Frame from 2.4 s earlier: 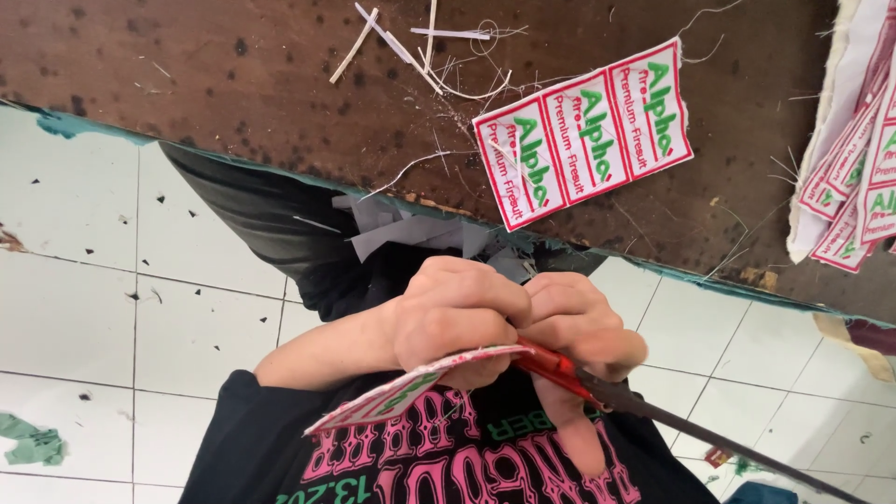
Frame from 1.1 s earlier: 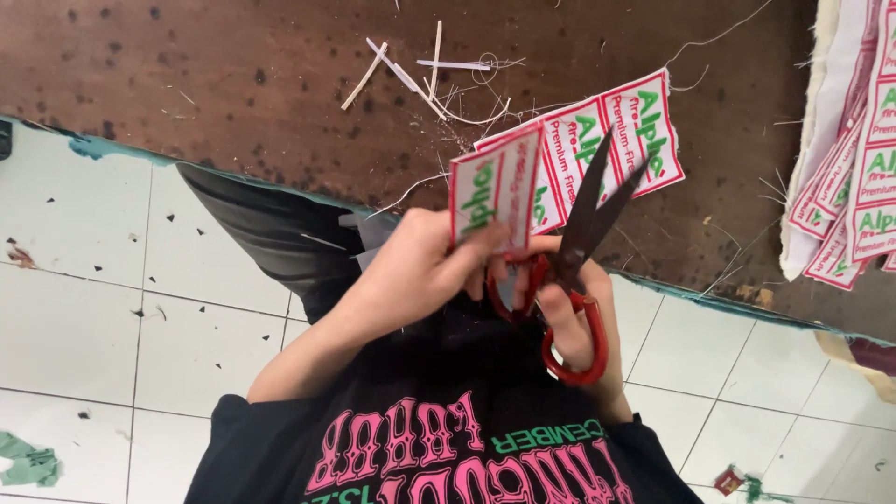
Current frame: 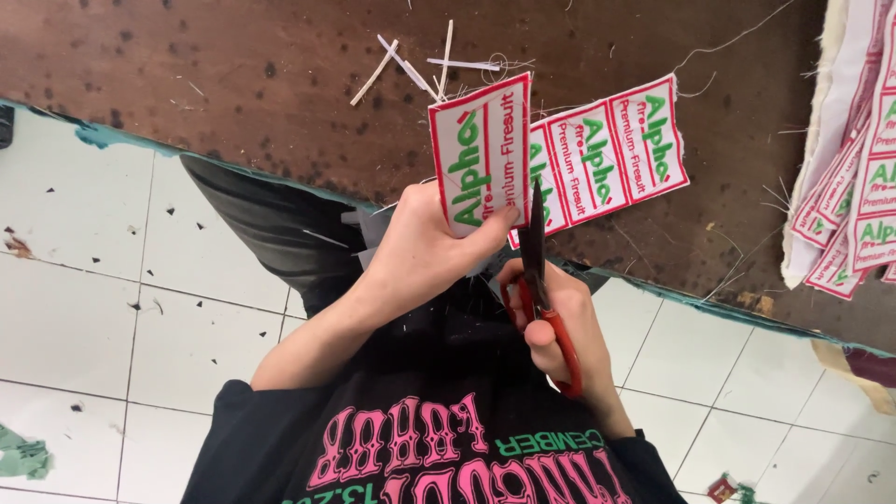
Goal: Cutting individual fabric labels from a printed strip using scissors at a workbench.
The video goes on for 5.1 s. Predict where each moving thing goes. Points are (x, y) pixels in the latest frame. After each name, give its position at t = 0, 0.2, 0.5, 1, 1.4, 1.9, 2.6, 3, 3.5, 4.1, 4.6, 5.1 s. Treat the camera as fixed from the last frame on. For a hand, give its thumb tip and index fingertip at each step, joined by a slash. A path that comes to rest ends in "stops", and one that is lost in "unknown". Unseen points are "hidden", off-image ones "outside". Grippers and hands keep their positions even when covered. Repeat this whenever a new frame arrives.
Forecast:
single Alpha fabric label: (483, 154) (481, 154) (474, 153) (479, 161) (483, 164) (490, 178) (487, 203) (483, 195) (491, 208) (501, 205) (507, 216) (506, 226)
left hand: (513, 211)/(515, 209) (513, 209)/(517, 204) (513, 205)/(517, 200) (519, 214)/(520, 215) (510, 192)/(513, 191) (527, 198)/(531, 195) (519, 213)/(527, 201) (514, 203)/(518, 194) (522, 218)/(529, 201) (521, 209)/(524, 212) (530, 212)/(532, 209) (532, 229)/(538, 217)
right hand: (537, 343)/(500, 281) (540, 344)/(499, 280) (546, 332)/(499, 288) (543, 337)/(496, 284) (541, 329)/(500, 280) (546, 326)/(503, 276) (533, 328)/(507, 299) (538, 331)/(503, 289) (540, 339)/(501, 301) (542, 348)/(505, 300) (545, 339)/(513, 307) (553, 343)/(519, 305)

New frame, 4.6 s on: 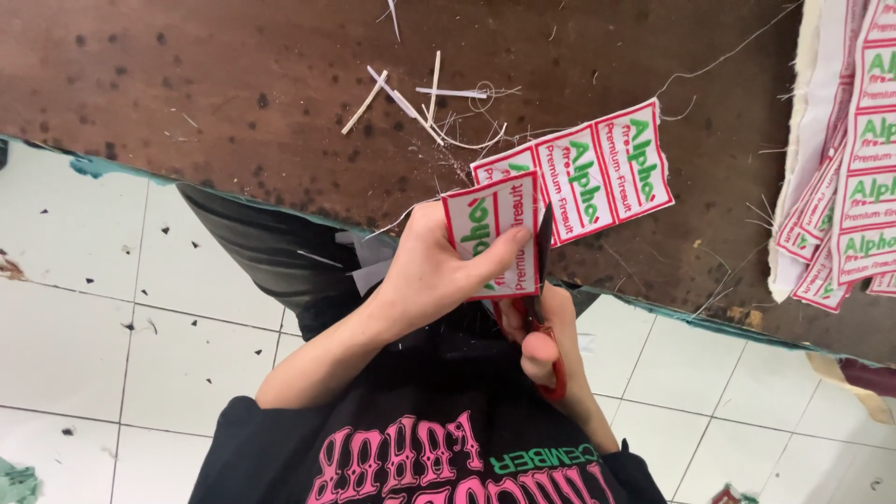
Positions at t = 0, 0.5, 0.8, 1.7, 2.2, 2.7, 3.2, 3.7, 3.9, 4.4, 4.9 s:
red-handled scissors: (538, 301) (537, 303) (541, 301) (541, 297) (542, 298) (531, 292) (541, 291) (578, 294) (596, 318) (566, 306) (571, 353)
single Alpha fabric label: (494, 238) (494, 247) (501, 258) (504, 275) (502, 276) (485, 250) (504, 268) (482, 264) (461, 288) (478, 318) (476, 161)
left hand: (517, 234)/(519, 231) (520, 250)/(525, 238) (527, 257)/(529, 245) (527, 238)/(520, 243) (530, 241)/(524, 243) (502, 210)/(497, 207) (517, 229)/(530, 210) (490, 224)/(480, 233) (490, 246)/(465, 262) (517, 277)/(489, 290) (507, 107)/(490, 124)
right hand: (535, 360)/(504, 326) (543, 365)/(510, 324) (541, 355)/(511, 322) (550, 362)/(498, 314) (564, 352)/(506, 328) (562, 353)/(478, 304) (558, 359)/(489, 273) (587, 369)/(531, 290) (562, 382)/(575, 287) (516, 356)/(566, 291) (610, 394)/(521, 350)

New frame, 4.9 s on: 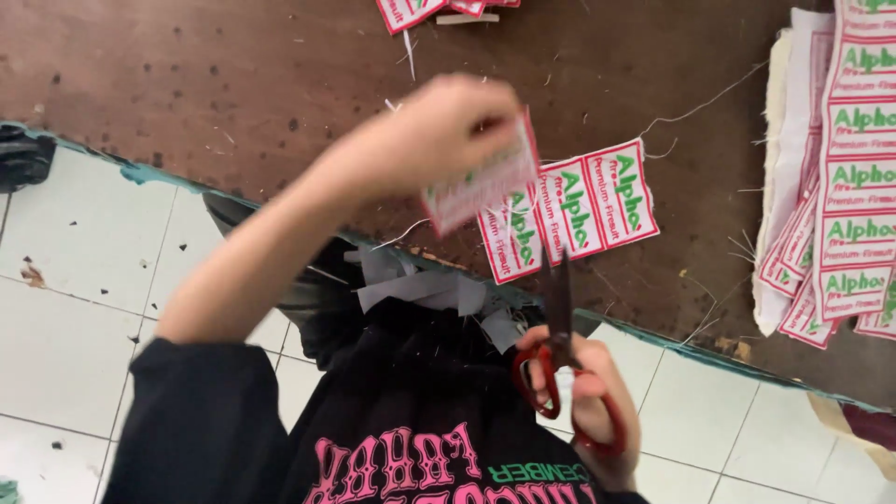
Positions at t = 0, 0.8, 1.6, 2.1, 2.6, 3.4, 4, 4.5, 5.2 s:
red-handled scissors: (561, 350) (589, 357) (570, 330) (551, 323) (545, 311) (539, 308) (534, 305) stops
strip of Alpha fabric labels: (566, 210) (576, 196) (570, 187) (552, 191) (546, 190) (542, 186) stops
left hand: (510, 124)/(494, 139) (517, 229)/(517, 190) (511, 240)/(529, 209) (528, 231)/(528, 231) (526, 236)/(527, 231) (522, 237)/(527, 228) (515, 226)/(518, 219) stops
right hand: (595, 382)/(516, 351) (619, 366)/(554, 374) (588, 358)/(535, 340) (568, 374)/(507, 317) (563, 352)/(504, 318) (565, 351)/(499, 313) (562, 343)/(494, 293) (556, 334)/(492, 312) (550, 336)/(495, 313)

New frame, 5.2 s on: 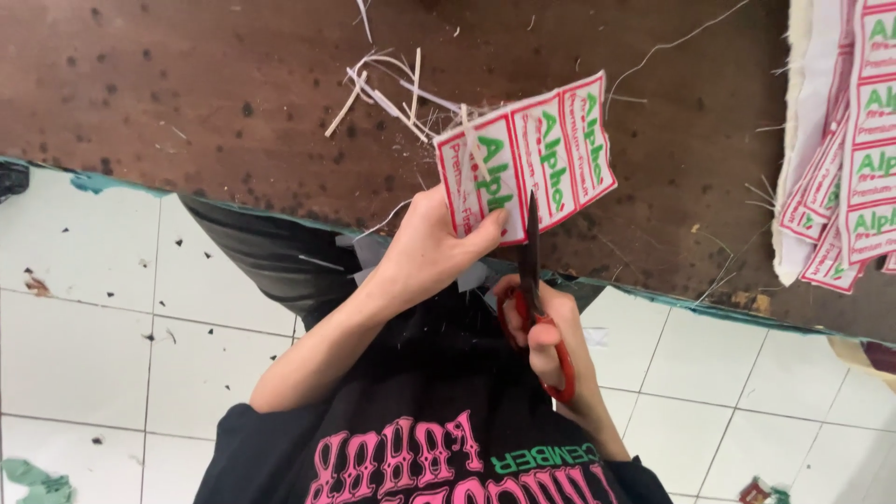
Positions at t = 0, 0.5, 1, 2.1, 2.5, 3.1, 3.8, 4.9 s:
strip of Alpha fabric labels: (525, 162) (534, 177) (536, 171) (547, 201) (554, 212) (557, 214) (576, 208) (566, 203)
left hand: (502, 215)/(505, 209) (519, 212)/(516, 197) (519, 214)/(518, 195) (514, 203)/(512, 201) (523, 207)/(518, 205) (523, 213)/(517, 212) (522, 223)/(512, 212) (506, 197)/(493, 207)
right hand: (549, 333)/(494, 304) (545, 339)/(497, 295) (557, 334)/(494, 301) (547, 342)/(496, 312) (553, 337)/(508, 327) stops

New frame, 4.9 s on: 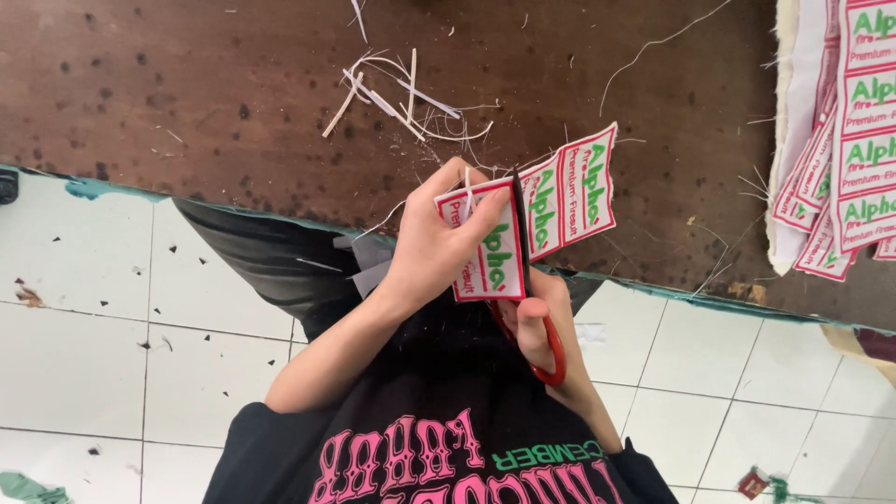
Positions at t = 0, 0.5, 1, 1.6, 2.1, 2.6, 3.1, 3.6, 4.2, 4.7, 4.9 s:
red-handled scissors: (525, 287) (531, 293) (531, 281) (596, 283) (554, 294) (575, 302) (569, 299) (562, 292) (555, 287) (549, 291) (546, 290)
single Alpha fabric label: (484, 241) (484, 249) (487, 251) (538, 259) (488, 242) (463, 242) (467, 247) (461, 246) (465, 259) (464, 267) (461, 269)
left hand: (504, 192)/(491, 202) (508, 208)/(494, 212) (510, 203)/(497, 212) (413, 152)/(415, 108) (506, 218)/(503, 224) (495, 211)/(479, 231) (495, 214)/(494, 237) (491, 213)/(483, 239) (493, 226)/(484, 251) (495, 222)/(484, 254) (493, 222)/(476, 257)
right hand: (542, 313)/(509, 324) (559, 332)/(504, 330) (556, 296)/(509, 317) (552, 284)/(554, 298) (549, 325)/(504, 300) (580, 365)/(541, 292) (574, 366)/(544, 301) (579, 354)/(542, 306) (567, 354)/(529, 302) (553, 360)/(518, 298) (546, 344)/(518, 302)

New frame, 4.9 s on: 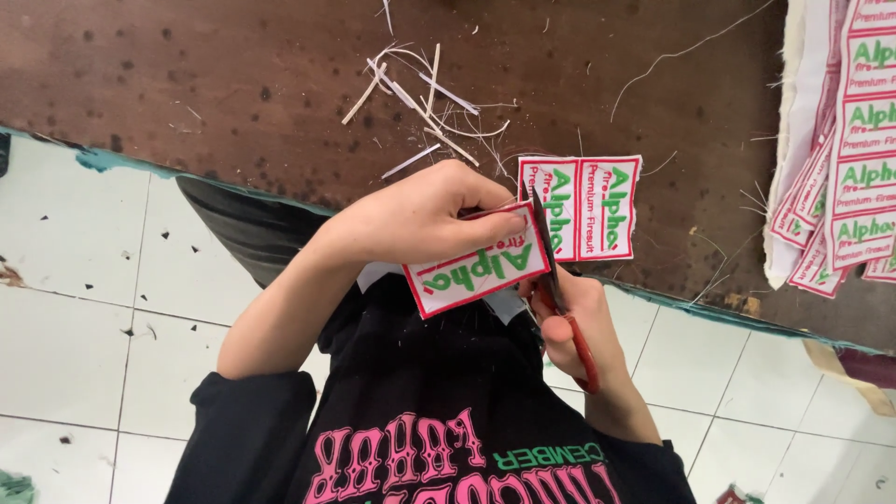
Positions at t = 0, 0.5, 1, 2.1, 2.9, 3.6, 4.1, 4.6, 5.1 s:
red-handled scissors: (554, 288) (551, 289) (581, 277) (565, 273) (565, 284) (560, 277) stops
single Alpha fabric label: (477, 260) (475, 274) (482, 282) (521, 192) (509, 150) (514, 154) (515, 162) (508, 166) (517, 180)
left hand: (512, 216)/(492, 249) (516, 236)/(489, 263) (521, 227)/(501, 261) (542, 228)/(544, 255) (528, 209)/(525, 222) (553, 207)/(539, 227) (550, 214)/(548, 226) (553, 218)/(540, 234) (550, 228)/(548, 215)
right hand: (556, 339)/(524, 301) (547, 345)/(533, 317) (540, 277)/(531, 267) (550, 284)/(525, 292) (558, 342)/(535, 294) (567, 338)/(525, 290) (575, 322)/(519, 287) (567, 334)/(521, 292) (571, 323)/(521, 285)

